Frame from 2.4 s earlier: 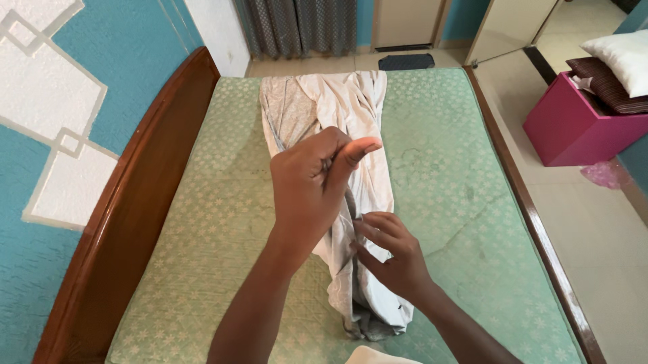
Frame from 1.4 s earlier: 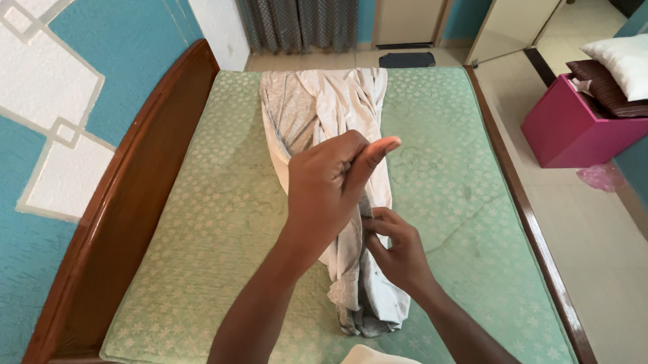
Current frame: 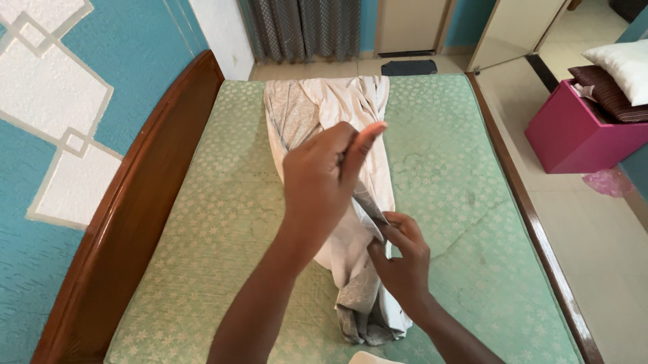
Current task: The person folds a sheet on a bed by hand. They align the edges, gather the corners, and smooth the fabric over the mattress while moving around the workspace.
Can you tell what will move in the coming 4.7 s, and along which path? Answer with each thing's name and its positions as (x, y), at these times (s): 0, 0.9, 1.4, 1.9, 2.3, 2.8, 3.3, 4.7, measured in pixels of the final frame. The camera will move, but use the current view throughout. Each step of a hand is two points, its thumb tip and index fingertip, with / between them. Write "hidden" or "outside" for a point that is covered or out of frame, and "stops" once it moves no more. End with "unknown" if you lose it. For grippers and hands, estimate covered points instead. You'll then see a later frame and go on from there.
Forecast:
beige and grey bed sheet: (354, 197) (349, 198) (353, 204) (359, 203) (343, 191) (337, 190) stops
left hand: (381, 135)/(356, 158) (401, 152)/(370, 174) (392, 152)/(356, 179) (382, 148)/(351, 175) (321, 134)/(310, 160) (199, 108)/(217, 148) (279, 130)/(283, 157) (294, 211)/(296, 203)
right hand: (376, 241)/(375, 223) (357, 232)/(367, 214) (365, 237)/(367, 229) (367, 247)/(364, 239) (395, 246)/(392, 241) (388, 264)/(382, 253) (346, 270)/(347, 262) (423, 225)/(407, 211)

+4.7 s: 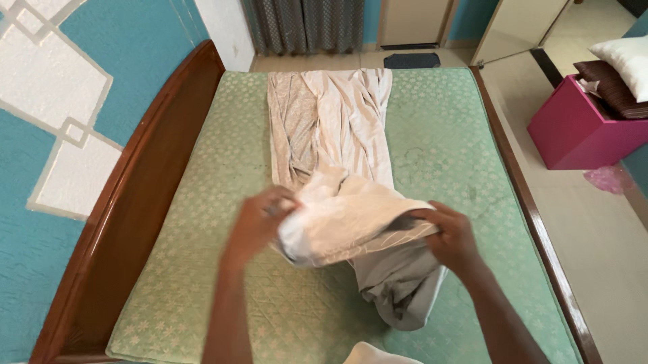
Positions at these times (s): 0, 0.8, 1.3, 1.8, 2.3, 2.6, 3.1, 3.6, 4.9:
left hand: (300, 208)/(301, 200) (389, 254)/(376, 234) (363, 233)/(357, 222) (331, 234)/(330, 221) (266, 249)/(278, 241) (214, 227)/(224, 220) (307, 257)/(303, 216) (385, 250)/(377, 221) (326, 228)/(328, 213)
right hand: (428, 225)/(413, 210) (400, 241)/(382, 209) (379, 249)/(381, 234) (386, 254)/(394, 253) (415, 236)/(421, 231) (429, 233)/(433, 224) (406, 232)/(409, 219) (394, 244)/(396, 229) (401, 238)/(401, 230)

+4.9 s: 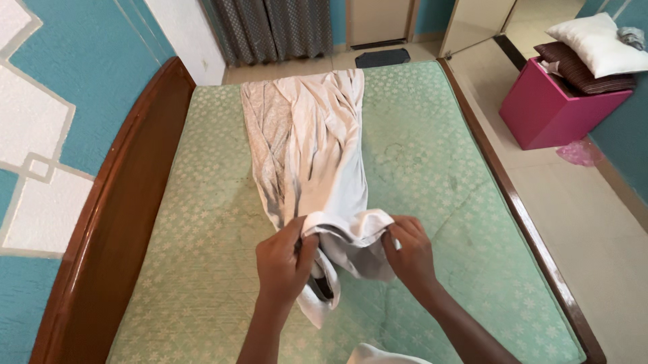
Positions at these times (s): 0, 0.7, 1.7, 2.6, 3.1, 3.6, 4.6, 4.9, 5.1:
left hand: (309, 234)/(308, 219) (279, 251)/(279, 234) (216, 257)/(223, 244) (233, 237)/(240, 244) (199, 251)/(206, 239) (212, 244)/(220, 243) (208, 234)/(217, 238) (226, 254)/(237, 243) (232, 258)/(244, 244)
right hand: (386, 233)/(385, 226) (388, 244)/(382, 217) (429, 236)/(428, 228) (486, 209)/(478, 202) (450, 269)/(447, 247) (481, 225)/(485, 222) (530, 214)/(519, 208) (524, 211)/(560, 183) (533, 206)/(581, 185)

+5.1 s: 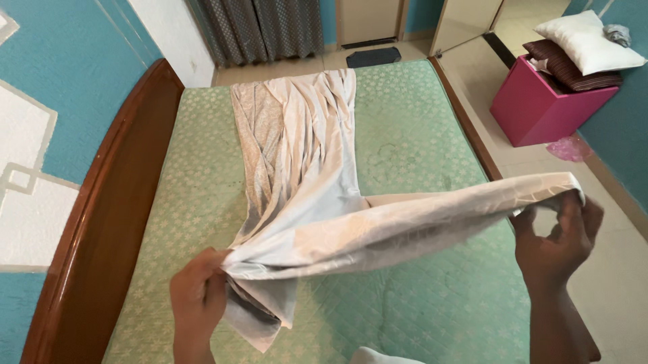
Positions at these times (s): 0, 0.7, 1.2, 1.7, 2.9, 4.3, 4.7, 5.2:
beige and grey bed sheet: (309, 192) (308, 185) (303, 192) (319, 212) (291, 281) outside outside outside
left hand: (217, 264)/(229, 250) (339, 261)/(345, 246) (340, 270)/(338, 253) (230, 330)/(208, 330) (186, 346)/(195, 350) outside outside outside
right hand: (519, 202)/(564, 180) (381, 270)/(358, 247) (379, 257)/(378, 239) (473, 237)/(480, 235) (479, 322)/(483, 312) outside outside outside

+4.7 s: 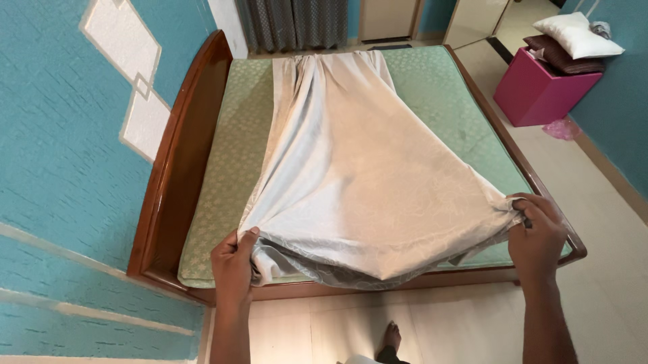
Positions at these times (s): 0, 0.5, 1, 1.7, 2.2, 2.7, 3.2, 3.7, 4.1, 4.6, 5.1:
beige and grey bed sheet: (354, 182) (351, 182) (359, 190) (361, 193) (375, 202) (383, 216) (382, 226) (386, 235) (386, 241) (385, 248) (389, 254)
left hand: (253, 230)/(261, 232) (245, 240)/(251, 236) (280, 242)/(285, 250) (305, 244)/(312, 253) (310, 265)/(314, 282) (271, 294)/(280, 295) (251, 311)/(259, 315) (239, 324)/(246, 317) (231, 335)/(239, 322) (226, 345)/(233, 332) (218, 354)/(227, 345)
right hand: (522, 219)/(512, 203) (539, 229)/(528, 214) (509, 230)/(497, 212) (489, 232)/(478, 218) (509, 257)/(500, 240) (578, 274)/(567, 258) (583, 284)/(575, 270) (612, 295)/(601, 280) (620, 304)/(606, 285) (630, 312)/(620, 294) outside/(644, 305)

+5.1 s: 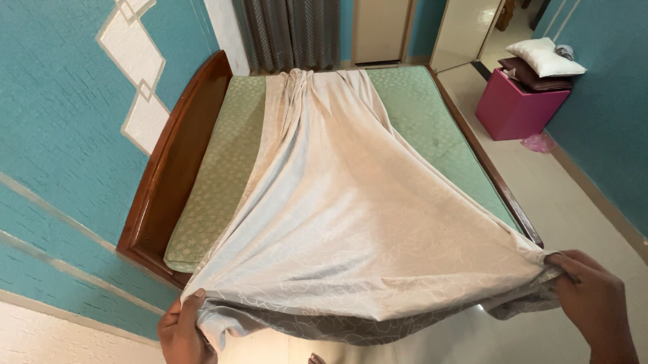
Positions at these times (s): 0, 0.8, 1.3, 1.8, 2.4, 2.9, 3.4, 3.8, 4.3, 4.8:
beige and grey bed sheet: (344, 217) (349, 223) (346, 223) (348, 229) (349, 232) (350, 233) (349, 236) (353, 241) (344, 208) (346, 203)
left hand: (198, 295)/(207, 291) (183, 312)/(186, 301) (166, 316)/(177, 308) (161, 319)/(173, 317) (165, 316)/(176, 317) (171, 313)/(182, 317) (152, 314)/(163, 320) (146, 310)/(157, 313) (355, 222)/(347, 218) (365, 218)/(364, 208)
right hand: (559, 273)/(554, 260) (589, 284)/(583, 273) (589, 289)/(578, 274) (617, 292)/(606, 284) (617, 303)/(603, 288) (578, 290)/(569, 279) (625, 280)/(626, 282) (629, 274)/(632, 273) (434, 216)/(436, 203) (407, 216)/(411, 201)

